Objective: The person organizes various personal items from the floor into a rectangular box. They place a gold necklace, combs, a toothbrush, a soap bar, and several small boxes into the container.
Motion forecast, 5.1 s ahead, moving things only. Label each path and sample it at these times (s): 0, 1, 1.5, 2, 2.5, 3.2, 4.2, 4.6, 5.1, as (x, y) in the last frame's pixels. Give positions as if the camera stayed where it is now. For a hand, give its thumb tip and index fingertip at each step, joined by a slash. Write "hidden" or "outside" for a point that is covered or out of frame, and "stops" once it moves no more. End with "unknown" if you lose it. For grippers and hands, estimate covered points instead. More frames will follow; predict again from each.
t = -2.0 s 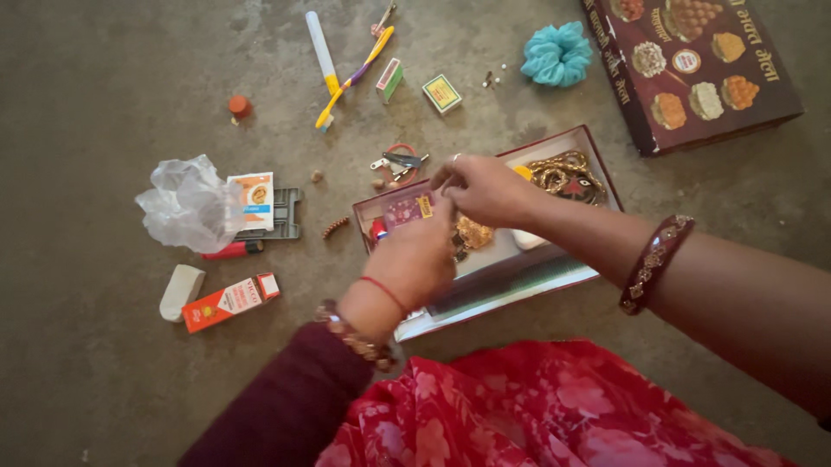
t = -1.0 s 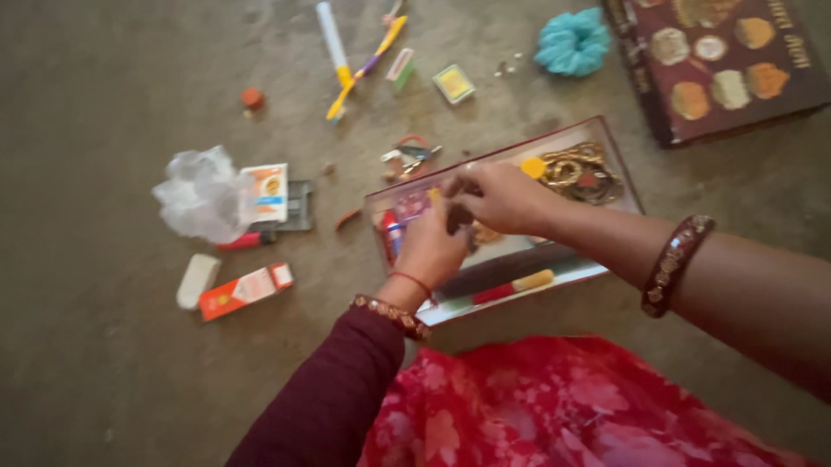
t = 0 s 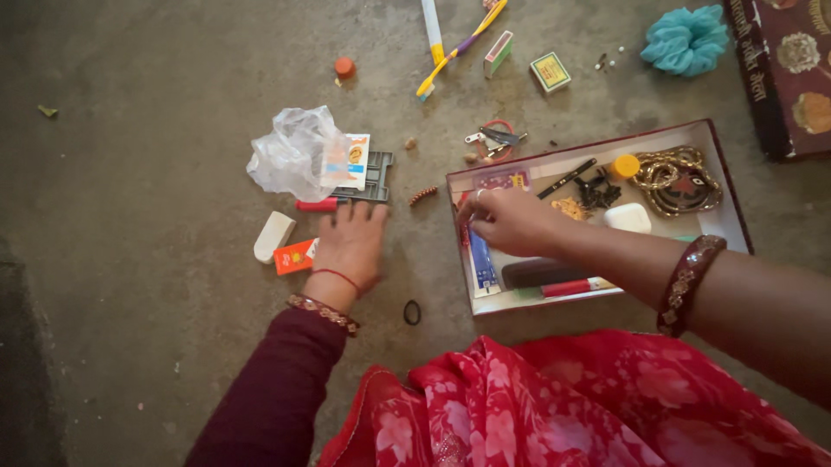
orange and white Vicco carton: (299, 256) (454, 202) (511, 178) (549, 150) (585, 187) (709, 232) (686, 241) (680, 229) (680, 229)
left hand: (367, 251)/(380, 216) (458, 192)/(431, 147) (507, 196)/(474, 146) (526, 207)/(502, 163) (536, 227)/(523, 195) (616, 262)/(619, 231) (625, 264)/(626, 222) (553, 224)/(552, 201) (418, 187)/(417, 168)
right hand: (476, 225)/(464, 222) (465, 242)/(457, 205) (486, 205)/(477, 190) (510, 173)/(499, 167) (577, 183)/(574, 176) (621, 180)/(624, 184) (594, 197)/(588, 191) (568, 176)/(558, 168) (464, 187)/(453, 171)

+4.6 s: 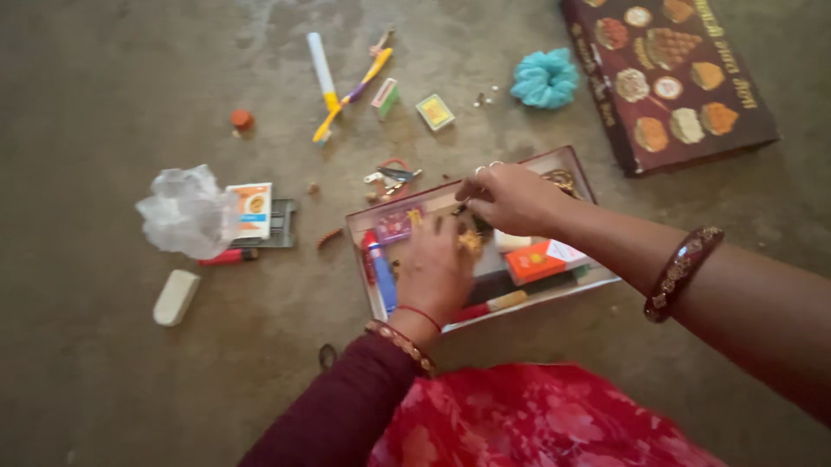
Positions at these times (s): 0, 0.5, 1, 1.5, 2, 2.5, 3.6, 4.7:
brown beaded hair clip: (330, 237) (331, 238) (332, 239) (334, 240) hidden hidden (378, 312) (378, 312)
black hair tie: (327, 357) (327, 357) (327, 357) (327, 357) hidden hidden (347, 323) (407, 331)
left hand: (465, 251)/(460, 230) (337, 230)/(334, 211) (343, 253)/(347, 239) (339, 246)/(341, 233) (377, 261)/(370, 253) (379, 278)/(375, 276) (346, 318)/(332, 308) (384, 280)/(382, 281)
right hand: (472, 205)/(465, 199) (378, 226)/(368, 211) (377, 232)/(370, 222) (390, 230)/(385, 222) (395, 236)/(388, 228) (400, 244)/(394, 235) (397, 267)/(384, 261) (393, 261)/(387, 255)

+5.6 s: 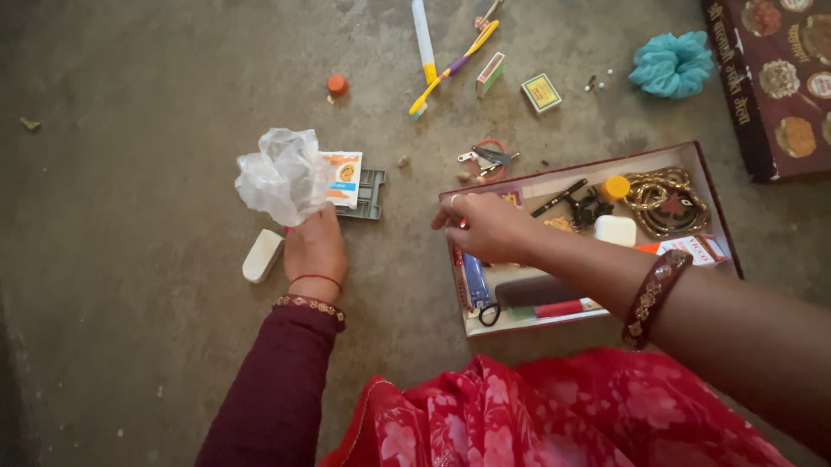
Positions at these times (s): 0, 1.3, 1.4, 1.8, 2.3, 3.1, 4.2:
red tube with black tip: hidden (468, 196) (469, 193) (481, 203) (471, 268) hidden (481, 258)
left hand: (331, 224)/(329, 220) (456, 166)/(451, 167) (454, 161)/(451, 170) (452, 185)/(458, 178) (473, 237)/(468, 219) (483, 265)/(481, 210) (454, 204)/(446, 185)
right hand: (450, 233)/(440, 227) (476, 216)/(471, 221) (479, 213)/(474, 222) (488, 203)/(492, 226) (505, 235)/(495, 229) (501, 223)/(490, 222) (484, 200)/(475, 191)

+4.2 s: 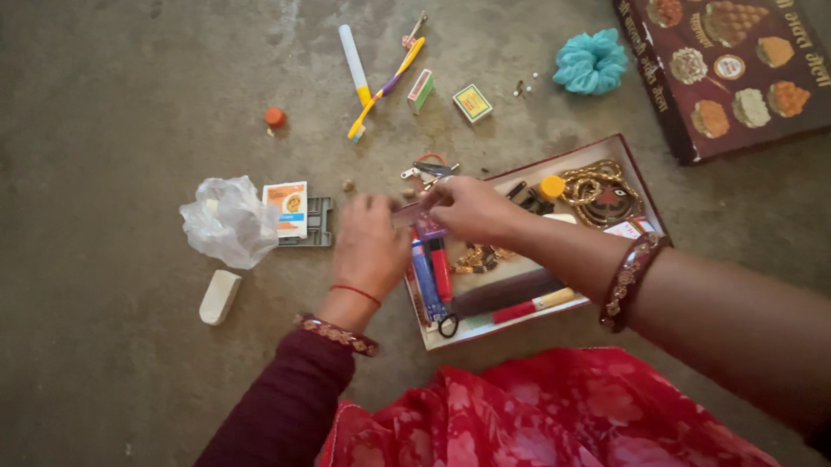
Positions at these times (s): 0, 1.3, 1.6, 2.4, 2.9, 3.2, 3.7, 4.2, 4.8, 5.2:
small brown bead: (348, 185) (352, 178) (378, 167) (459, 132) (467, 142) (476, 143) (475, 145) (477, 147) (482, 157) (490, 159)
dark metal hair clip: (432, 169) (432, 169) (432, 169) (432, 169) (432, 169) hidden hidden hidden (453, 164) (457, 178)
left hand: (405, 225)/(395, 207) (352, 190)/(352, 183) (388, 173)/(385, 170) (457, 131)/(446, 137) (446, 135)/(440, 131) (438, 156)/(442, 152) (436, 164)/(441, 162) (434, 165)/(433, 158) (452, 149)/(448, 137) (451, 165)/(444, 160)
right hand: (436, 216)/(428, 208) (452, 163)/(441, 142) (452, 154)/(441, 136) (459, 152)/(450, 144) (467, 147)/(466, 145) (476, 154)/(476, 148) (479, 157)/(476, 148) (479, 159)/(478, 150) (485, 168)/(481, 159) (489, 168)/(488, 162)

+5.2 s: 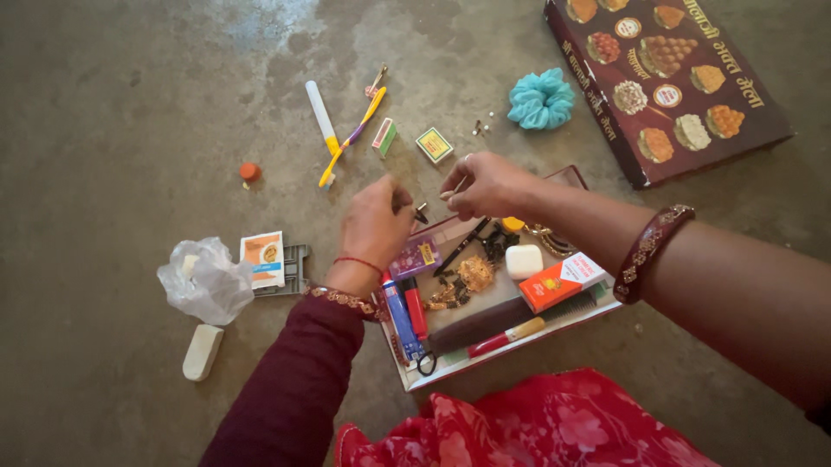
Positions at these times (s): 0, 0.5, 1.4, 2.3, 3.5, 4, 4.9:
small brown bead: (445, 196) (443, 202) (444, 213) hidden hidden hidden hidden
dark metal hair clip: (418, 215) hidden hidden hidden (404, 243) stops
small silver metal tab: (380, 219) (380, 219) (380, 219) (380, 219) (380, 221) (361, 221) hidden
left hand: (410, 206)/(403, 201) (413, 237)/(404, 232) (393, 254)/(387, 238) (409, 254)/(402, 245) (381, 221)/(377, 212) (361, 221)/(355, 216) (399, 187)/(387, 180)
right hand: (447, 205)/(447, 198) (444, 211)/(444, 204) (451, 221)/(450, 216) (431, 286)/(429, 283) (427, 225)/(419, 227) (428, 224)/(425, 226) (402, 171)/(405, 205)

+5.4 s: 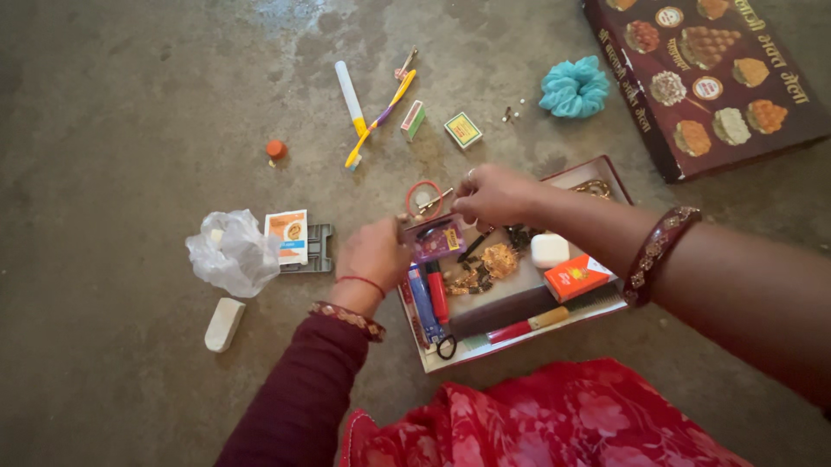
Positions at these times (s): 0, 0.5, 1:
left hand: (405, 241)/(403, 233) (404, 222)/(393, 220) (384, 221)/(375, 217)
right hand: (457, 209)/(459, 210) (430, 194)/(449, 187) (429, 206)/(447, 212)

